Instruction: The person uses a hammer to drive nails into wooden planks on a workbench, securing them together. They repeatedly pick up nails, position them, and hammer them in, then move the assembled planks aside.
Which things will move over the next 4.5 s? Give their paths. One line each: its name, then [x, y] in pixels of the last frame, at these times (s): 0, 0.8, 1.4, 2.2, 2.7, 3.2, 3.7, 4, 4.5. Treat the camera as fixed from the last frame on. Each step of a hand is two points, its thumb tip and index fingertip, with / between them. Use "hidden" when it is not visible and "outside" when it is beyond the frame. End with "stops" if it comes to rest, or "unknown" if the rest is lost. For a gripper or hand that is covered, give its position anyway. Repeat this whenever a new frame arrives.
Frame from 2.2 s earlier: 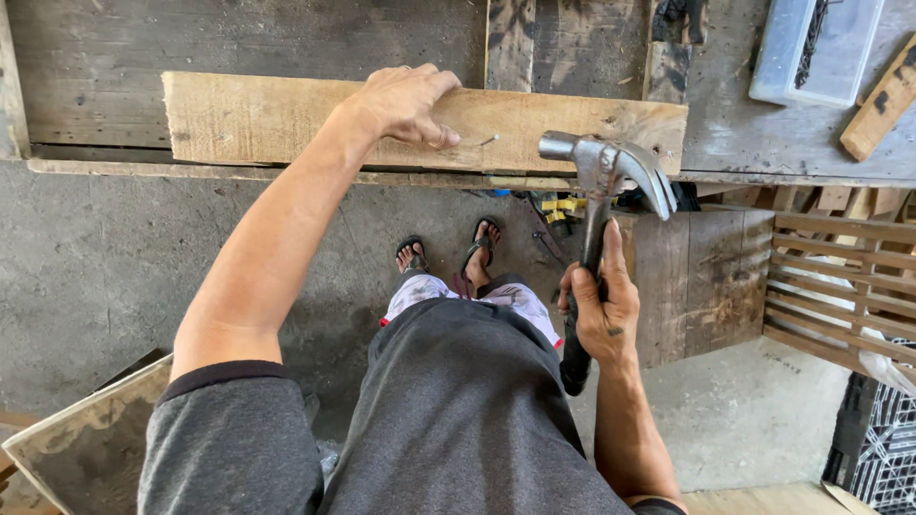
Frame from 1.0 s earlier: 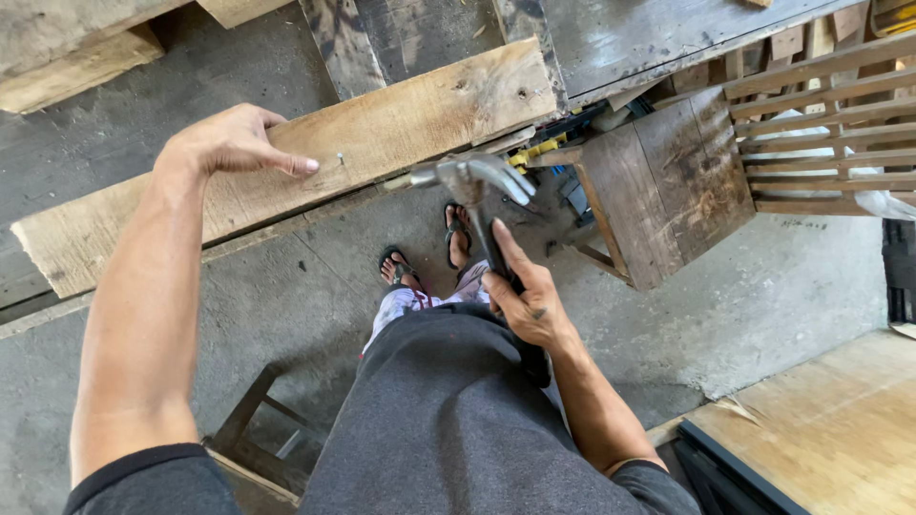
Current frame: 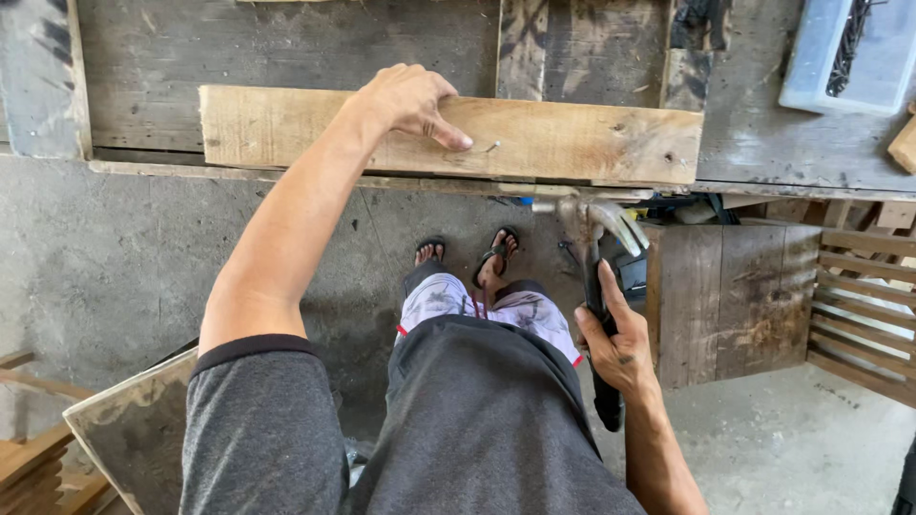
claw hammer with black handle: [593, 279] [560, 240] [662, 289] [599, 268] [651, 248] [604, 243] [523, 290] [526, 266] [517, 271]
left hand: [463, 158]/[447, 123] [480, 170]/[464, 129] [472, 167]/[444, 125] [469, 167]/[441, 139] [476, 170]/[450, 139] [480, 165]/[435, 141] [472, 174]/[453, 142] [473, 174]/[448, 146] [473, 174]/[450, 149]
right hand: [581, 315]/[605, 265] [558, 279]/[585, 229] [621, 332]/[690, 300] [570, 320]/[619, 278] [608, 311]/[620, 278] [579, 297]/[619, 250] [518, 322]/[539, 280] [519, 291]/[541, 252] [512, 298]/[531, 259]

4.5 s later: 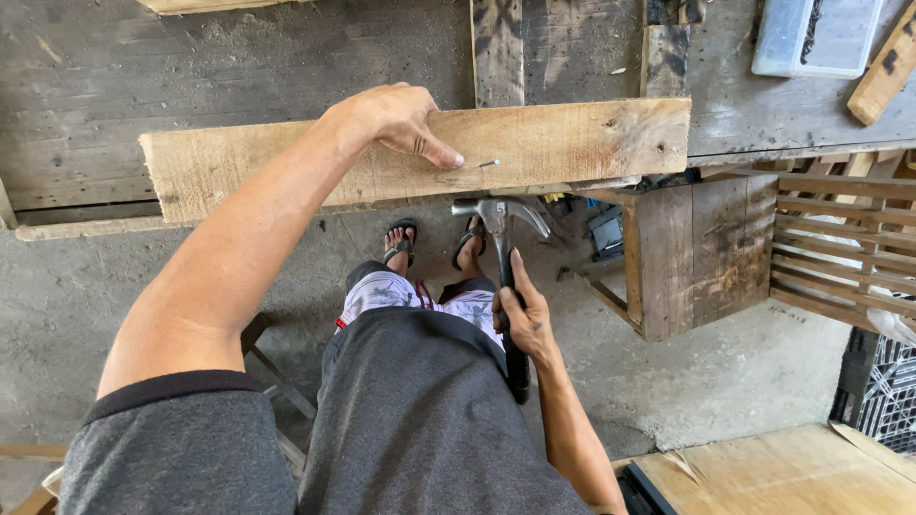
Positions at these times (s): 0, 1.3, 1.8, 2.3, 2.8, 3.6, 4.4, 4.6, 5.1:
claw hammer with black handle: [505, 265] [690, 262] [548, 230] [538, 233] [801, 422] [566, 238] [548, 224] [617, 241] [714, 213]
long light wooden plank: [419, 157] [413, 155] [414, 156] [414, 155] [413, 149] [413, 149] [413, 149] [415, 141] [414, 138]
left hand: [451, 175]/[420, 148] [458, 171]/[421, 143] [458, 171]/[433, 143] [461, 170]/[429, 145] [438, 75]/[435, 42] [438, 70]/[444, 10] [424, 60]/outside [448, 92]/[422, 90] [413, 66]/[381, 105]
right hand: [504, 292]/[517, 251] [622, 308]/[692, 274] [548, 272]/[577, 231] [556, 275]/[582, 229] [748, 394]/[811, 375] [556, 276]/[593, 233] [546, 251]/[578, 200] [604, 268]/[635, 225] [696, 238]/[716, 201]

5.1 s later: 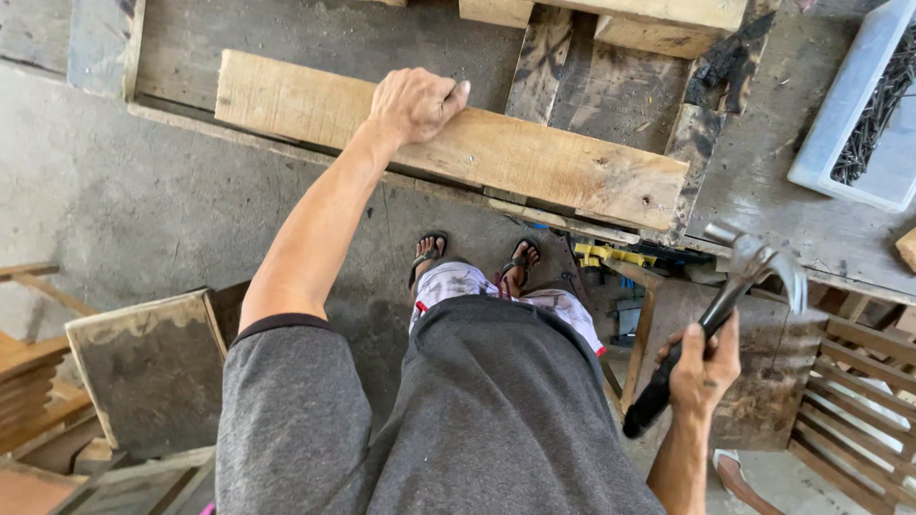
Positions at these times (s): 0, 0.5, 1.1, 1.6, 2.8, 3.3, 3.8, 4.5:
claw hammer with black handle: [720, 308] [734, 226] [701, 211] [717, 238] [723, 228] [738, 231] [720, 241] [733, 261]
long light wooden plank: [447, 140] [449, 137] [430, 141] hidden [420, 128] stops
left hand: [468, 84]/[435, 111] [435, 72]/[419, 72] [277, 86]/[209, 68] unknown
right hand: [694, 327]/[727, 297] [710, 251]/[728, 224] [666, 233]/[685, 221] [695, 255]/[727, 239] [702, 238]/[739, 227] [714, 235]/[755, 224] [697, 243]/[732, 233] [710, 267]/[717, 261]

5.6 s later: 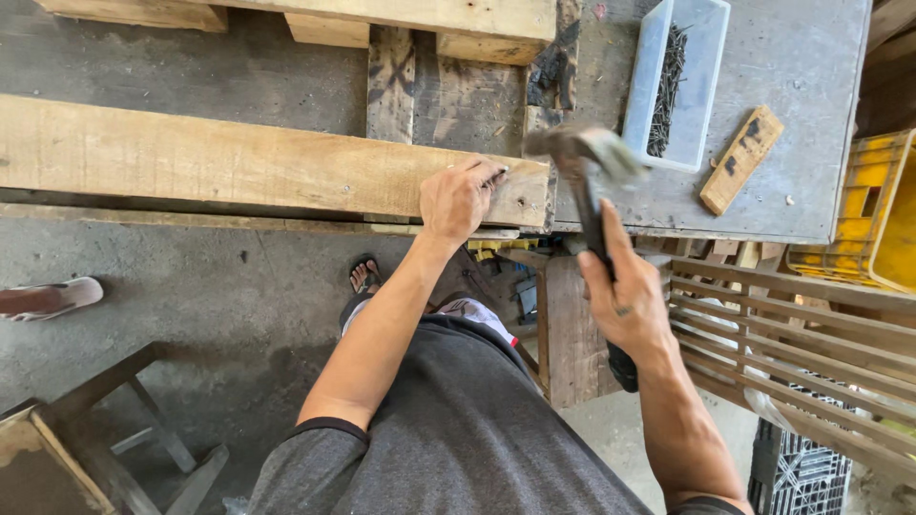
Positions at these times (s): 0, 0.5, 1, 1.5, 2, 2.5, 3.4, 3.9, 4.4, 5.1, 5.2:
claw hammer with black handle: [590, 222] [653, 213] [644, 204] [696, 202] [745, 201] [636, 211] [551, 212] [555, 217] [549, 211] [455, 164] [422, 182]
small metal nail: hidden hidden hidden hidden hidden hidden [264, 303] [287, 155] [318, 149] [346, 151] [342, 151]
left hand: [500, 178]/[502, 169] [431, 142]/[430, 142] [358, 141]/[355, 107] [359, 142]/[357, 110] [361, 145]/[359, 111] [360, 142]/[358, 106] [281, 292]/[274, 288] [297, 153]/[292, 162] [331, 150]/[324, 149] [353, 156]/[347, 152] [352, 158]/[346, 151]
right hand: [586, 259]/[611, 205] [629, 259]/[663, 209] [629, 250]/[641, 208] [667, 249]/[674, 224] [691, 239]/[704, 218] [597, 244]/[606, 241] [538, 237]/[553, 235] [539, 235]/[553, 237] [535, 236]/[538, 234] [432, 206]/[456, 200] [428, 209]/[449, 201]

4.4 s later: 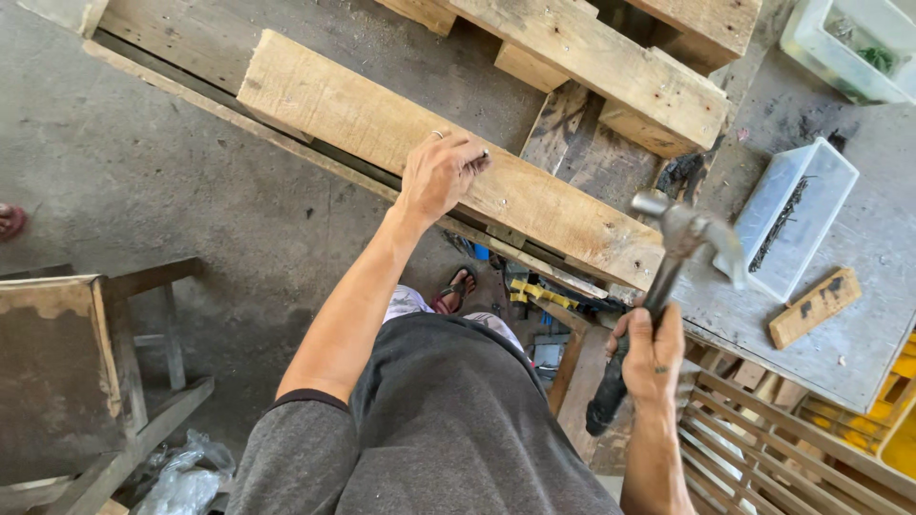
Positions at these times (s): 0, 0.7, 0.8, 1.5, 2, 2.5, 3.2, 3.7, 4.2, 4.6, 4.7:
claw hammer with black handle: [660, 289] [609, 219] [563, 221] [681, 209] [743, 312] [781, 356] [595, 300] [574, 269] [564, 238] [600, 252] [603, 252]
small metal nail: [479, 157] [498, 168] [496, 167] [501, 169] [501, 169] [501, 169] hidden hidden hidden hidden hidden
left hand: [487, 162]/[481, 159] [500, 174]/[496, 169] [499, 175]/[497, 167] [433, 96]/[424, 87] [438, 103]/[434, 79] [441, 109]/[440, 81] [419, 110]/[419, 80] [703, 219]/[711, 209] [749, 223]/[741, 223] [739, 236]/[732, 228] [744, 237]/[738, 228]
right hand: [639, 307]/[639, 305] [573, 247]/[592, 249] [560, 247]/[579, 246] [617, 266]/[627, 255] [716, 294]/[709, 276] [719, 314]/[718, 307] [575, 311]/[585, 319] [565, 304]/[577, 301] [548, 294]/[551, 285] [584, 292]/[583, 285] [591, 290]/[589, 285]

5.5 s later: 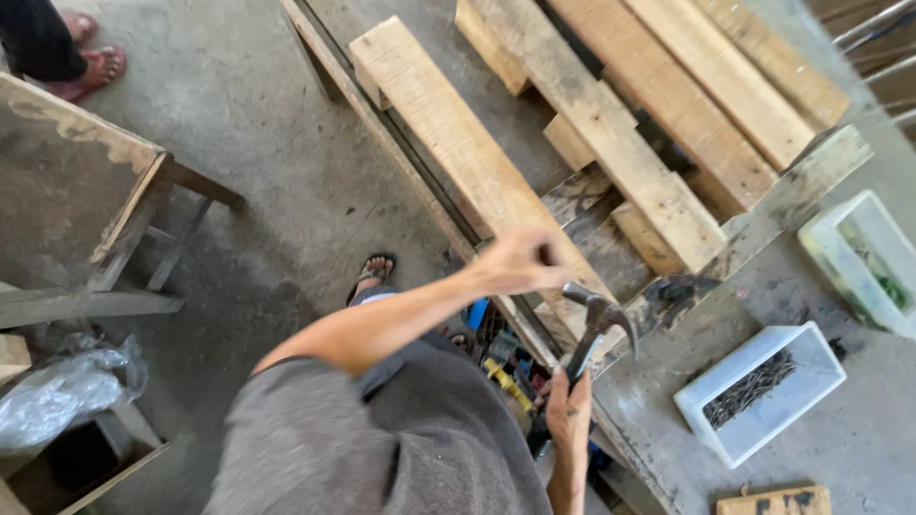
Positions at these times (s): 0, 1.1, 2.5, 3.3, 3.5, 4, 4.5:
claw hammer with black handle: [581, 355] [461, 297] [449, 87] [521, 118] [465, 104] [463, 110] [385, 117]
long light wooden plank: [479, 175] [479, 175] [479, 175] [482, 164] [495, 173] [490, 165] [496, 162]
small metal nail: [547, 255] [405, 39] [417, 61] [417, 61] hidden hidden hidden
left hand: [557, 285]/[553, 276] [411, 41]/[414, 37] [422, 69]/[415, 33] [418, 105]/[408, 66] [419, 97]/[409, 62] [403, 113]/[435, 28] [403, 112]/[456, 38]
right hand: [559, 369]/[558, 369] [439, 312]/[443, 321] [439, 104]/[454, 118] [452, 97]/[472, 98] [454, 115]/[471, 128] [436, 133]/[456, 137] [401, 134]/[416, 104]

